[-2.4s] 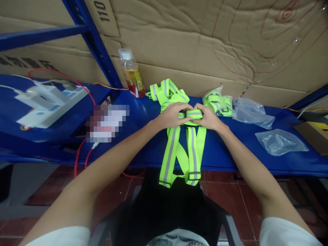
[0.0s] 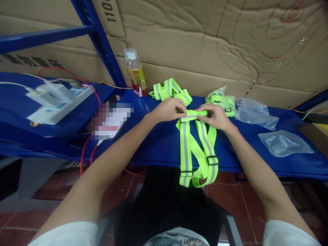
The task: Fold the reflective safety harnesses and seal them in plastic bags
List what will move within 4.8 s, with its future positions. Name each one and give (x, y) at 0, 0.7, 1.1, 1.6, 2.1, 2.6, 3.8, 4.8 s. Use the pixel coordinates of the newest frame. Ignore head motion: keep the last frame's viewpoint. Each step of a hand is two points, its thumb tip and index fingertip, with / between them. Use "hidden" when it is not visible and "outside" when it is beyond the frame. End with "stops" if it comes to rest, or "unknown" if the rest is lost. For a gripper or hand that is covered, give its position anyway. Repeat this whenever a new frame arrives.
neon green reflective safety harness: (197, 140) (195, 141) (195, 139) (189, 138) (185, 139) (184, 138) (189, 139) (187, 135)
left hand: (187, 117)/(186, 115) (187, 115)/(192, 107) (189, 114)/(192, 111) (188, 115)/(189, 118) (185, 122)/(186, 121) (190, 116)/(184, 111) (191, 120)/(185, 117) (184, 118)/(186, 116)
right hand: (197, 117)/(195, 113) (196, 119)/(197, 115) (199, 119)/(200, 113) (199, 118)/(200, 113) (200, 122)/(199, 110) (197, 123)/(199, 115) (201, 121)/(204, 119) (196, 127)/(201, 118)

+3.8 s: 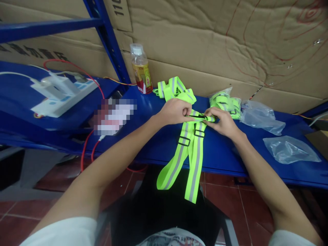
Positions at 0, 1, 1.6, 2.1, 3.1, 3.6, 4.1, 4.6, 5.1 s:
neon green reflective safety harness: (191, 140) (189, 135) (194, 130) (200, 128) (201, 125) (199, 123) (200, 125) (200, 126) (201, 117)
left hand: (194, 120)/(188, 117) (187, 118)/(189, 116) (182, 117)/(191, 116) (190, 123)/(193, 118) (194, 124)/(193, 113) (193, 122)/(195, 114) (188, 125)/(195, 122) (191, 133)/(197, 117) (192, 125)/(196, 110)
right hand: (204, 122)/(208, 120) (199, 127)/(204, 119) (197, 130)/(201, 125) (201, 127)/(204, 120) (203, 126)/(211, 119) (203, 128)/(204, 116) (205, 131)/(202, 118) (203, 136)/(200, 121) (203, 126)/(205, 107)

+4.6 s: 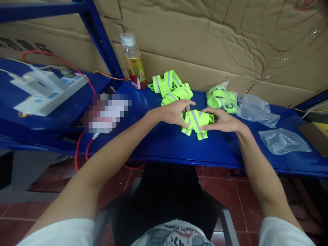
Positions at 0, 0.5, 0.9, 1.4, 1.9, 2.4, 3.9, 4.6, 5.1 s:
neon green reflective safety harness: (197, 121) (199, 111) (200, 93) (208, 97) (206, 102) (213, 101) (281, 97) (212, 102) (209, 115)
clear plastic bag: (254, 107) (254, 107) (254, 107) (254, 107) (254, 107) (254, 107) (265, 80) (196, 90) (196, 84)
left hand: (189, 128)/(195, 112) (190, 120)/(193, 105) (197, 108)/(192, 88) (194, 109)/(204, 87) (201, 114)/(205, 94) (204, 111)/(209, 98) (204, 113)/(206, 100) (181, 95)/(185, 92) (183, 92)/(187, 95)
right hand: (201, 131)/(198, 116) (200, 121)/(202, 102) (207, 100)/(203, 100) (216, 96)/(201, 98) (207, 100)/(203, 92) (213, 96)/(203, 97) (278, 91)/(283, 85) (205, 98)/(210, 94) (207, 104)/(199, 103)

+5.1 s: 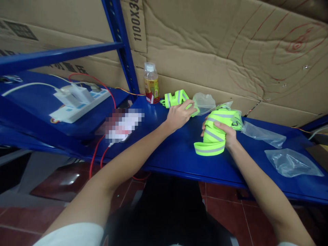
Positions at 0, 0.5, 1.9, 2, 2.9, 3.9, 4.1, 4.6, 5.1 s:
neon green reflective safety harness: (215, 132) (222, 122) (214, 124) (214, 124) (216, 124) (207, 131) (208, 129) (210, 129) (208, 132)
clear plastic bag: (204, 103) (211, 111) (211, 107) (210, 106) (204, 105) (204, 105) (205, 105) (202, 105) (196, 100)
left hand: (191, 109)/(195, 112) (206, 126)/(204, 114) (207, 122)/(205, 111) (207, 122)/(205, 109) (202, 116)/(200, 108) (200, 115)/(206, 110) (198, 114)/(203, 114) (202, 114)/(202, 115) (206, 115)/(208, 112)
right hand: (214, 122)/(206, 120) (226, 110)/(222, 112) (216, 114)/(212, 115) (214, 114)/(211, 115) (219, 114)/(215, 115) (201, 124)/(202, 122) (203, 123)/(208, 117) (202, 123)/(206, 116) (198, 126)/(200, 123)

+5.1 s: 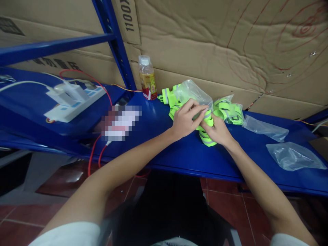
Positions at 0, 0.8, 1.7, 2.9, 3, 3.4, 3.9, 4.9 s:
neon green reflective safety harness: (207, 128) (210, 121) (213, 120) (210, 118) (209, 116) (205, 114) (208, 112) (204, 111)
clear plastic bag: (194, 94) (214, 86) (213, 87) (211, 91) (209, 90) (206, 92) (212, 91) (205, 92)
left hand: (205, 110)/(207, 107) (199, 113)/(210, 107) (209, 120)/(209, 109) (208, 134)/(202, 116) (207, 128)/(199, 115) (204, 121)/(196, 113) (204, 130)/(201, 110) (203, 121)/(200, 97)
right hand: (197, 122)/(199, 119) (206, 113)/(209, 107) (230, 111)/(213, 111) (227, 111)/(217, 113) (225, 110)/(216, 111) (219, 112)/(213, 106) (213, 111)/(213, 111) (212, 111)/(216, 100)

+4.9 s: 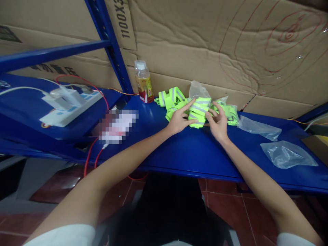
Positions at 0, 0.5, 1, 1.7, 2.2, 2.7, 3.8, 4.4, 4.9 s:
clear plastic bag: (199, 94) (200, 99) (202, 99) (198, 103) (199, 107) stops
left hand: (199, 122)/(196, 99) (199, 121)/(194, 100) (201, 123)/(197, 102) (196, 110)/(190, 99) (198, 118)/(193, 105) (193, 115)/(195, 108) (192, 118)/(202, 111) (197, 117)/(199, 110) (198, 120)/(198, 107)
right hand: (207, 112)/(211, 102) (202, 116)/(207, 106) (207, 111)/(208, 111) (201, 120)/(205, 105) (202, 116)/(205, 104) (202, 117)/(204, 106) (200, 119)/(206, 108) (203, 118)/(209, 108) (201, 120)/(207, 112)

